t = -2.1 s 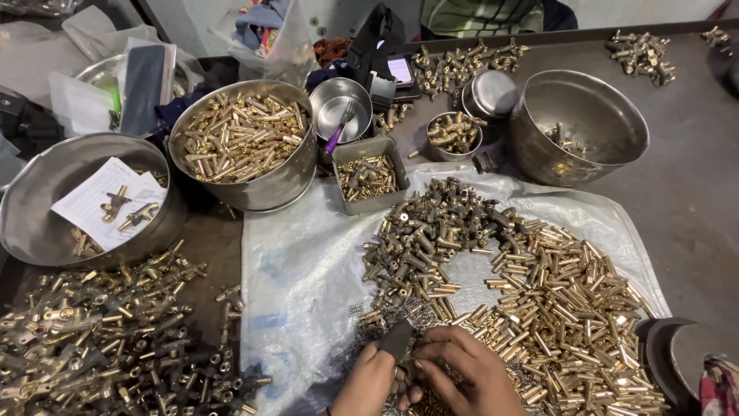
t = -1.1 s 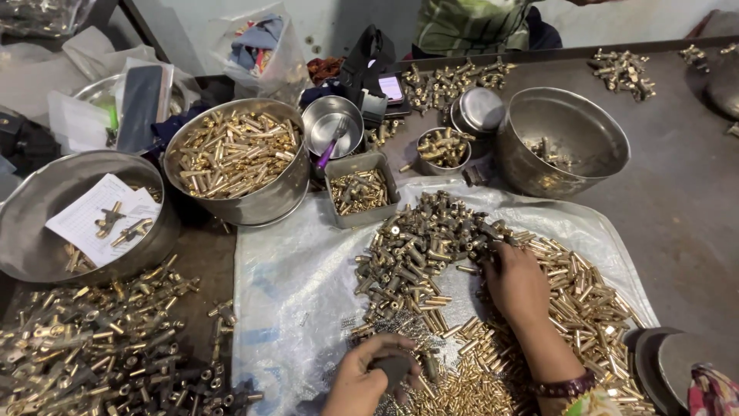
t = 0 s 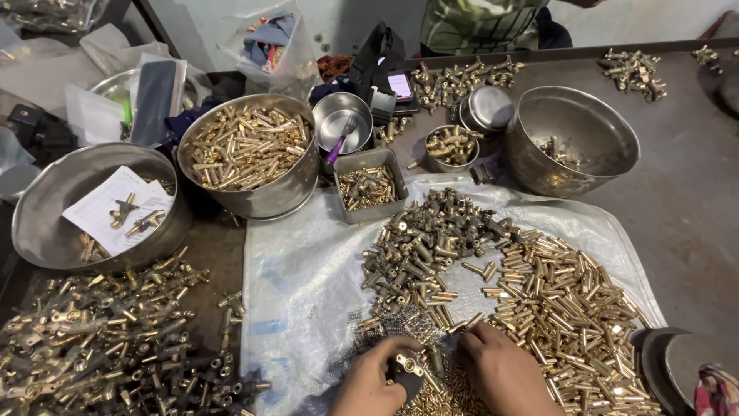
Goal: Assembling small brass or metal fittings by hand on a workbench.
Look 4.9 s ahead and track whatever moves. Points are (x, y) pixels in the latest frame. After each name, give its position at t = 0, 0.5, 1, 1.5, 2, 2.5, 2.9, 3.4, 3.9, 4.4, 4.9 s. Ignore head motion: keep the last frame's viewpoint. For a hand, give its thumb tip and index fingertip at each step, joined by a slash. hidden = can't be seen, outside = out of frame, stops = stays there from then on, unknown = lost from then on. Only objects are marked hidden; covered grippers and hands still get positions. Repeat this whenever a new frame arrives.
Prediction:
brass valve fitting: (406, 364) (405, 364) (411, 377) (407, 366) (404, 361) (399, 365) (405, 366) (405, 375) (406, 381) (408, 380) (403, 375)
left hand: (407, 383)/(419, 349) (423, 381)/(422, 370) (413, 395)/(419, 362) (411, 391)/(429, 367) (419, 379)/(426, 362) (398, 388)/(414, 357) (419, 381)/(419, 363) (402, 394)/(415, 375) (428, 404)/(431, 394) (403, 401)/(418, 385) (409, 398)/(425, 378)
right hand: (476, 366)/(465, 336) (463, 346)/(462, 325) (436, 380)/(431, 367) (454, 334)/(445, 311) (451, 307)/(452, 289) (417, 353)/(410, 344) (431, 350)/(418, 340) (418, 370)/(411, 359) (422, 375)/(412, 373) (422, 380)/(419, 370) (415, 375)/(414, 361)

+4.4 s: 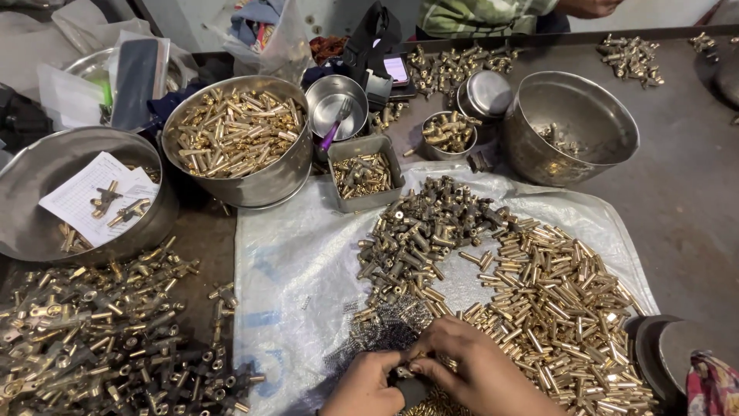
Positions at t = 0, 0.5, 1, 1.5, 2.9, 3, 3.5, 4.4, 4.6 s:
brass valve fitting: (405, 371) (401, 367) (401, 374) (387, 381) (370, 356) (369, 357) (376, 364) stops
left hand: (400, 392)/(415, 376) (407, 389)/(422, 369) (422, 395)/(426, 379) (398, 347)/(408, 371) (357, 313)/(388, 345) (356, 315)/(386, 344) (369, 323)/(395, 351) (381, 327)/(395, 354) (369, 321)/(394, 357)
right hand: (421, 372)/(418, 362) (414, 368)/(413, 353) (414, 375)/(414, 362) (434, 328)/(430, 314) (461, 361)/(448, 336) (459, 358)/(447, 333) (462, 334)/(455, 314) (448, 336)/(447, 316) (420, 349)/(413, 335)

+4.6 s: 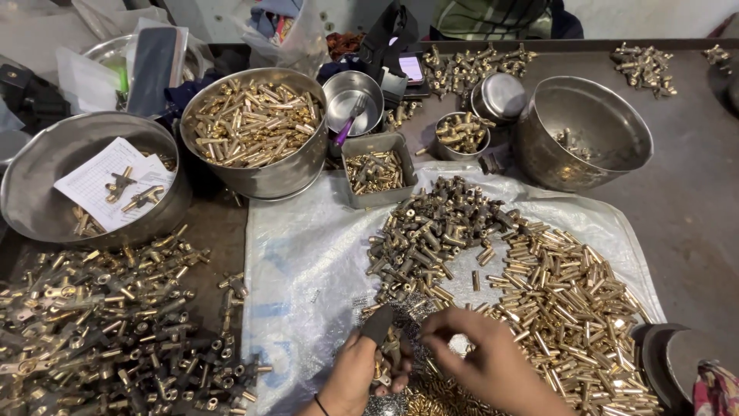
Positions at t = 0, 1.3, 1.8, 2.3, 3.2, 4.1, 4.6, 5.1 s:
brass valve fitting: (387, 356) (385, 377) (382, 377) (379, 374) (374, 369) hidden hidden hidden
brass valve fitting: (436, 342) (424, 326) (419, 342) (418, 346) (382, 332) (403, 363) (403, 357) (397, 350)
left hand: (381, 314)/(405, 350) (413, 350)/(416, 323) (399, 350)/(411, 333) (417, 362)/(426, 335) (389, 327)/(399, 322) (418, 378)/(424, 360) (418, 372)/(424, 351) (419, 359)/(426, 346)
right hand: (432, 343)/(426, 330) (447, 340)/(444, 323) (476, 336)/(469, 314) (436, 357)/(434, 351) (458, 357)/(448, 333) (433, 362)/(431, 348) (434, 354)/(432, 349) (490, 259)/(509, 251)

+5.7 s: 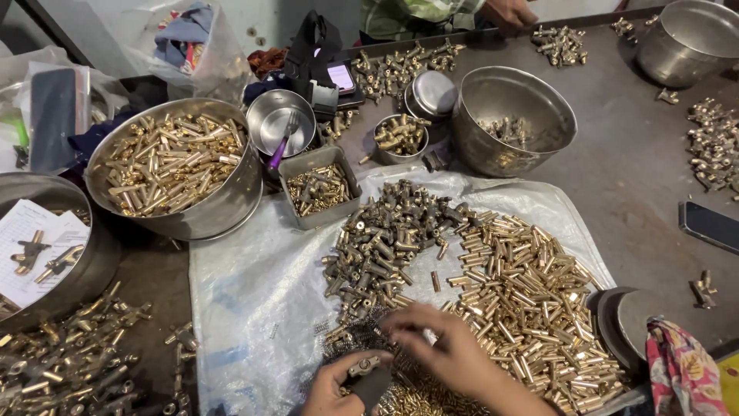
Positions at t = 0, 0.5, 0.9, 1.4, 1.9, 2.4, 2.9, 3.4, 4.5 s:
brass valve fitting: (364, 365) (357, 362) (358, 369) (369, 385) (376, 387) (367, 374) (357, 376) (359, 374) hidden
left hand: (385, 378)/(391, 361) (377, 370)/(381, 365) (383, 382)/(385, 363) (388, 397)/(390, 377) (397, 406)/(400, 386) (367, 372)/(378, 371) (358, 360)/(371, 367) (349, 350)/(369, 363) (66, 405)/(21, 392)
right hand: (397, 340)/(388, 327) (398, 359)/(390, 343) (412, 350)/(405, 323) (388, 370)/(378, 358) (388, 378)/(378, 372) (452, 316)/(445, 305) (444, 350)/(430, 333) (383, 384)/(376, 369) (402, 379)/(404, 367)

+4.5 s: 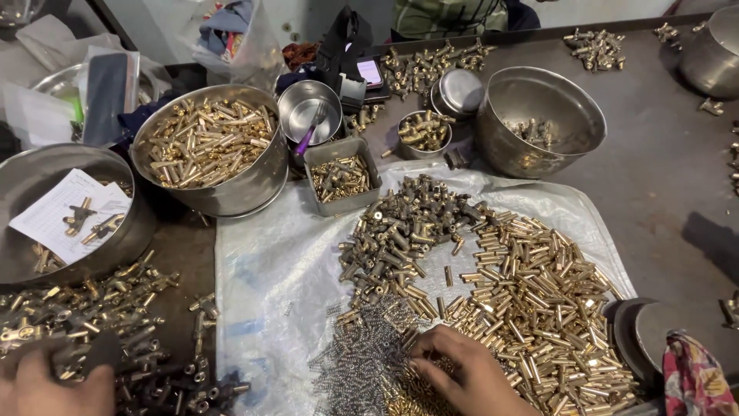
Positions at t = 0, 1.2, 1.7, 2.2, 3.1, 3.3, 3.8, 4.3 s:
brass valve fitting: hidden hidden hidden hidden hidden hidden (477, 213) (370, 345)
left hand: (105, 360)/(68, 343) (325, 321)/(335, 303) (326, 312)/(335, 296) (322, 323)/(335, 299) (329, 329)/(342, 303) (344, 326)/(348, 308) (350, 343)/(362, 316) (387, 365)/(397, 347)
right hand: (416, 368)/(419, 357) (597, 232)/(626, 214) (670, 253)/(681, 249) (713, 253)/(704, 257) (486, 302)/(479, 282) (414, 337)/(413, 326) (473, 223)/(477, 203) (432, 307)/(429, 293)

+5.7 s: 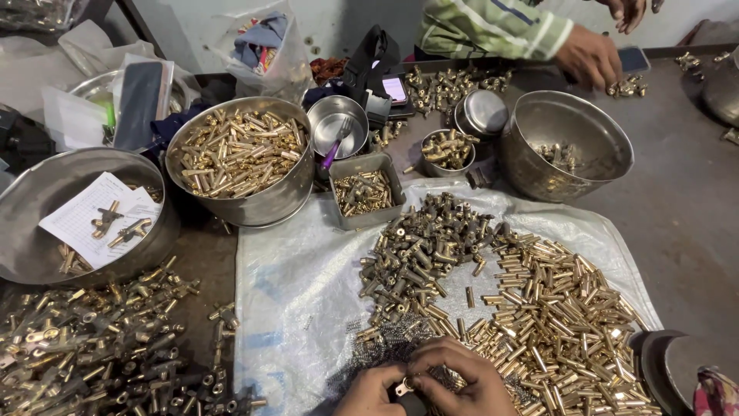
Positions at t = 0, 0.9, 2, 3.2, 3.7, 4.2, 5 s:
brass valve fitting: (403, 387) (409, 383) (397, 367) (409, 380) stops
small brass tube: hidden hidden hidden (437, 349) (451, 333) (425, 360) (416, 365)
left hand: (403, 405)/(415, 380) (427, 401)/(435, 376) (418, 378)/(420, 368) (418, 404)/(430, 385) (427, 408)/(432, 386) (426, 402)/(428, 379) (411, 400)/(418, 387)
right hand: (419, 383)/(417, 372) (500, 329)/(501, 304) (442, 372)/(435, 355) (453, 354)/(439, 338) (464, 344)/(454, 322) (440, 367)/(431, 349) (428, 369)/(419, 353)

